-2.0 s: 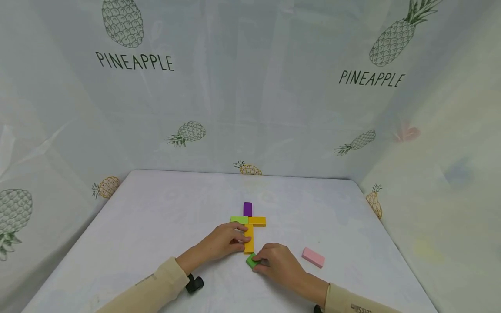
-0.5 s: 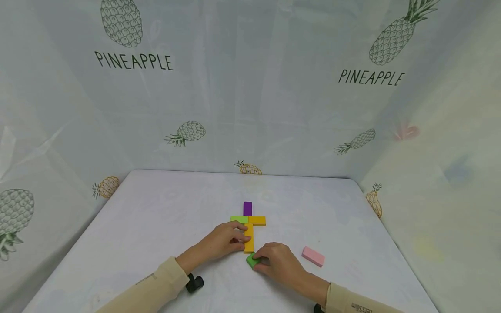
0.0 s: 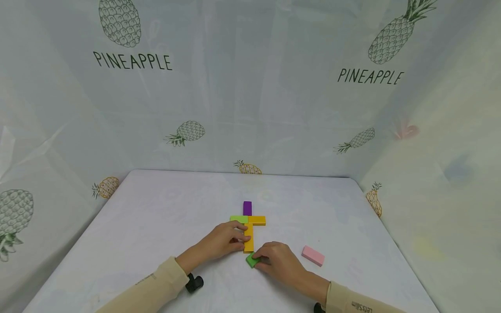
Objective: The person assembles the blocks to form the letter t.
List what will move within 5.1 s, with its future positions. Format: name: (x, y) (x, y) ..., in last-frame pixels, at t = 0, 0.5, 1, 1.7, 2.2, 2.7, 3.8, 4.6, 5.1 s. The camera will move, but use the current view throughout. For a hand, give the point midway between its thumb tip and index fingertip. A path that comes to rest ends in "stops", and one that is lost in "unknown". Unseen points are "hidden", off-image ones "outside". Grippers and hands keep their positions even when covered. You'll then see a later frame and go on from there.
right hand: (254, 267) (255, 266) (256, 265) (278, 261) (302, 253) (312, 256) (314, 261) (313, 261) (306, 260)

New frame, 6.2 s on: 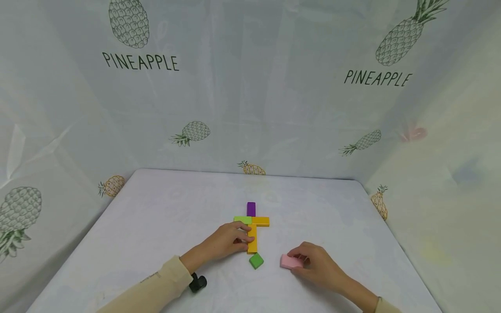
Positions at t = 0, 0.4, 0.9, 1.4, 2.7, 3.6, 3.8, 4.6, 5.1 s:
pink rectangular block: (291, 262) (285, 265) (282, 266) (279, 266) (275, 267) stops
right hand: (292, 268) (286, 270) (281, 272) (278, 272) (274, 273) stops

